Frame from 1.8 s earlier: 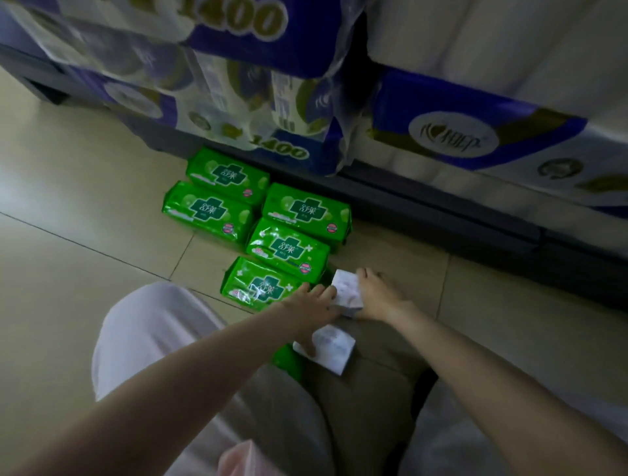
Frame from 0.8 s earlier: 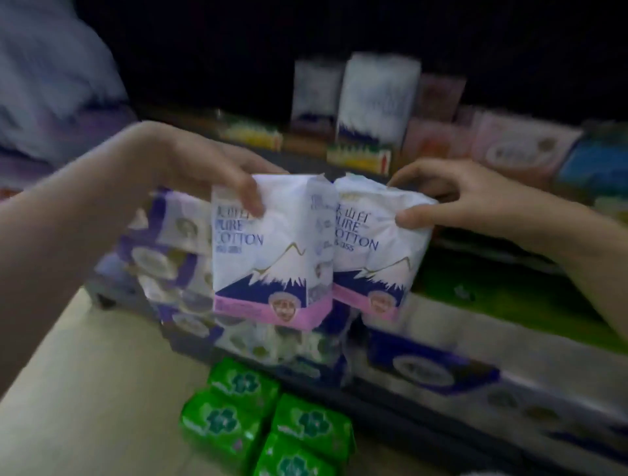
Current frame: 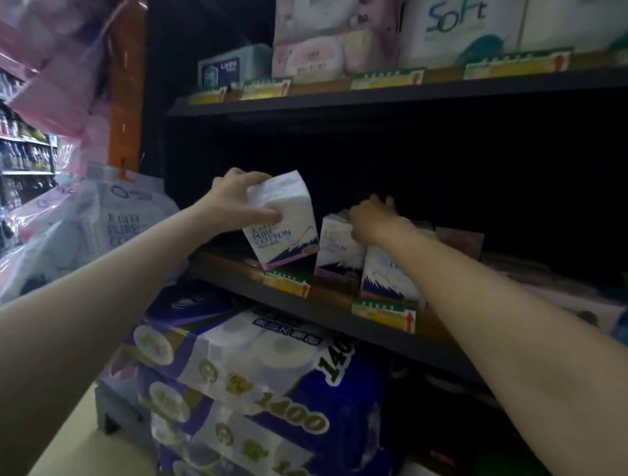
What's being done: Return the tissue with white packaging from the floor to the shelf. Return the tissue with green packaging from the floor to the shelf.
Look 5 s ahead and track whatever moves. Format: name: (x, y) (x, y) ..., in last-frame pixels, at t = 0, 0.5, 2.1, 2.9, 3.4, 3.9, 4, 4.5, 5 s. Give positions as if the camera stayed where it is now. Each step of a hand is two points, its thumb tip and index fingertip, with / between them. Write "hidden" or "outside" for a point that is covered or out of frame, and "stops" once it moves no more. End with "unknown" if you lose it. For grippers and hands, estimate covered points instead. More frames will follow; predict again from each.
white Pure Cotton tissue pack: (282, 221) (329, 243) hidden hidden (322, 252) stops
green tissue pack with circles: outside outside outside outside outside (236, 198) (247, 197) (273, 229) (273, 229)
green tissue pack with flowers: outside outside outside hidden hidden (133, 221) (162, 215) (244, 207) (259, 231)
left hand: (280, 214)/(271, 176) (325, 232)/(323, 197) outside unknown
right hand: (362, 227)/(359, 222) (332, 243)/(340, 201) outside outside (264, 419)/(276, 414) (242, 174)/(259, 164) (250, 182)/(261, 167) (290, 204)/(277, 170) (266, 214)/(267, 206)

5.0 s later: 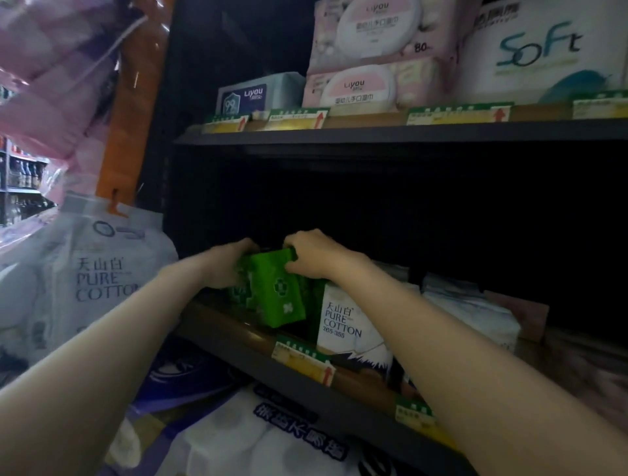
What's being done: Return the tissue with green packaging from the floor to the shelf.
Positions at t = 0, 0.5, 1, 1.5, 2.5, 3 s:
green tissue pack with circles: (314, 299) (313, 305) (307, 303) (297, 287) hidden hidden
green tissue pack with flowers: (272, 287) (275, 295) (263, 292) (259, 290) (305, 290) (299, 288)
left hand: (249, 280)/(260, 250) (261, 302)/(287, 258) (258, 268)/(262, 262) (259, 284)/(248, 263) (305, 285)/(310, 244) (279, 393)/(290, 366)
right hand: (282, 266)/(282, 254) (309, 268)/(307, 265) (292, 286)/(296, 264) (317, 247)/(306, 255) (377, 233)/(358, 241) (342, 427)/(318, 408)

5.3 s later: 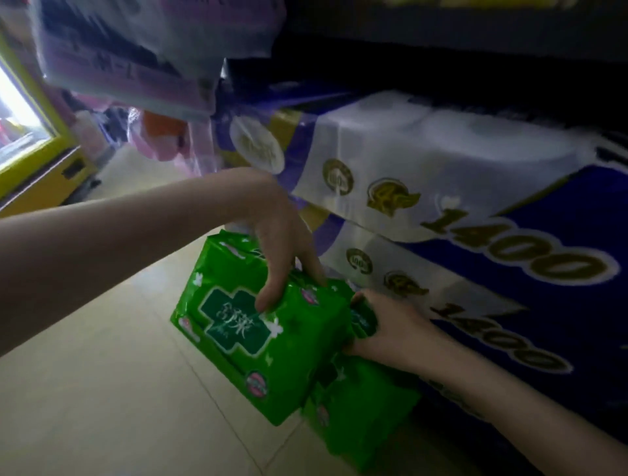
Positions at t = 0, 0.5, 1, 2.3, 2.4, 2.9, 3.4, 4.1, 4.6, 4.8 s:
green tissue pack with flowers: (359, 398) outside outside hidden hidden hidden outside stops
right hand: (324, 344)/(337, 309) outside outside outside outside outside unknown

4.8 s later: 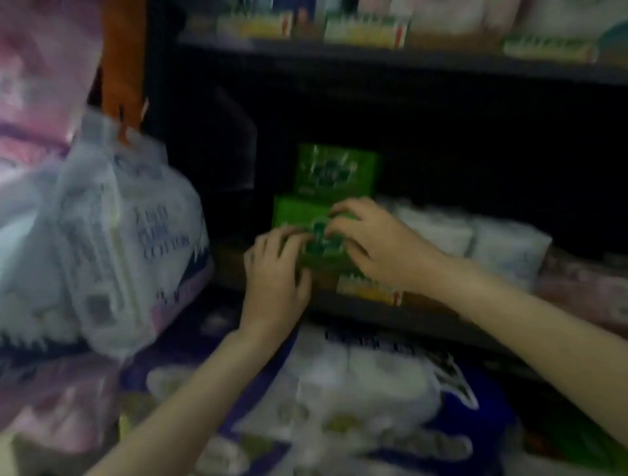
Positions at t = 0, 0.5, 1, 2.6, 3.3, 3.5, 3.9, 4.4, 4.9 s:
green tissue pack with circles: hidden outside outside outside (265, 178) (256, 170) (236, 186) (218, 194) (222, 190)
green tissue pack with circles: hidden outside outside outside (369, 108) (346, 104) (348, 117) (357, 160) (352, 160)
left hand: (300, 265)/(308, 237) outside outside outside/(273, 407) (229, 195)/(251, 107) (219, 180)/(235, 109) (199, 180)/(203, 154) (303, 217)/(285, 145) (291, 181)/(283, 148)
right hand: (344, 238)/(326, 229) outside outside outside/(378, 450) (380, 121)/(418, 73) (365, 140)/(389, 78) (371, 168)/(396, 119) (369, 199)/(390, 162) (359, 179)/(379, 142)

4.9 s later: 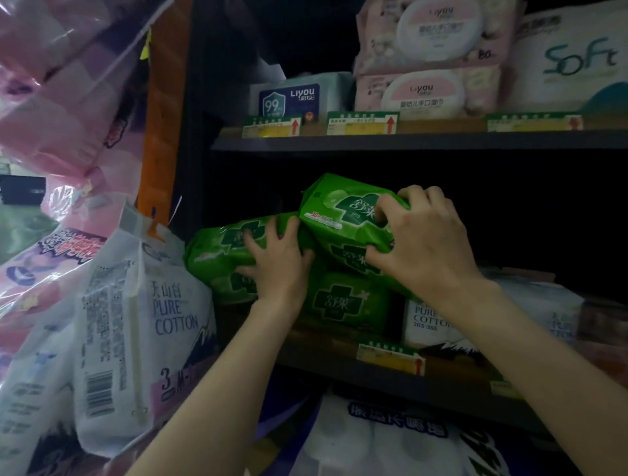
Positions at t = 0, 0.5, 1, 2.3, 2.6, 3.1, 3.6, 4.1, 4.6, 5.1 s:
green tissue pack with flowers: (345, 301) (345, 301) (345, 301) (345, 301) (345, 301) (345, 301) (345, 301) (345, 301) (345, 301) (361, 306)
green tissue pack with circles: (245, 260) (283, 220) (261, 256) (271, 285) (268, 282) (264, 272) hidden hidden hidden hidden
green tissue pack with circles: (357, 228) (356, 222) (354, 227) (363, 230) (334, 221) (357, 230) (283, 250) (262, 275) (255, 282) (261, 282)
left hand: (306, 247)/(298, 218) (266, 190)/(266, 174) (266, 241)/(267, 218) (361, 298)/(366, 267) (298, 283)/(285, 271) (304, 285)/(296, 258) (267, 290)/(258, 269) (291, 284)/(256, 232) (270, 294)/(254, 252) (285, 282)/(261, 253)
right hand: (363, 246)/(379, 212) (371, 239)/(382, 205) (364, 246)/(373, 211) (387, 265)/(395, 228) (346, 236)/(358, 204) (367, 244)/(377, 212) (280, 234)/(292, 206) (290, 261)/(292, 245) (292, 306)/(286, 295) (356, 311)/(344, 270)

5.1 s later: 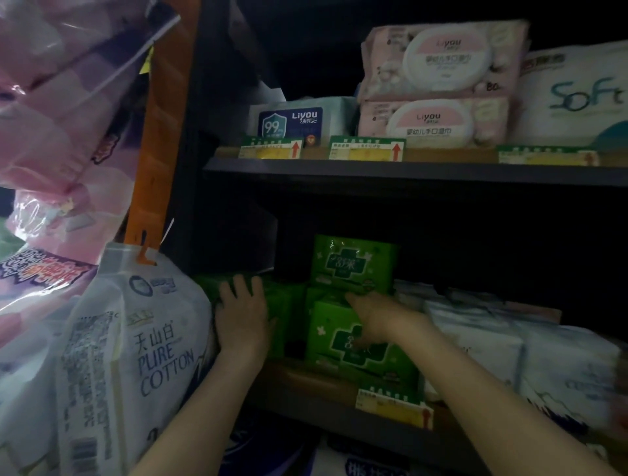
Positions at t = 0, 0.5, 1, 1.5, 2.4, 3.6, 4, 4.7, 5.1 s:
green tissue pack with flowers: (360, 343) (346, 337) (351, 340) (345, 339) (343, 342) (343, 339) (341, 341) (348, 340) (349, 337)
left hand: (278, 313)/(253, 280) (283, 311)/(296, 285) (290, 301)/(298, 273) (269, 329)/(279, 279) (268, 316)/(275, 272) (275, 308)/(281, 269) (269, 311)/(293, 277) (337, 330)/(330, 287) (338, 327)/(330, 284)
right hand: (355, 349)/(341, 302) (315, 337)/(322, 278) (328, 353)/(324, 291) (332, 345)/(326, 294) (289, 300)/(301, 286) (346, 356)/(335, 292) (346, 359)/(333, 294) (370, 283)/(347, 247) (376, 264)/(370, 248)

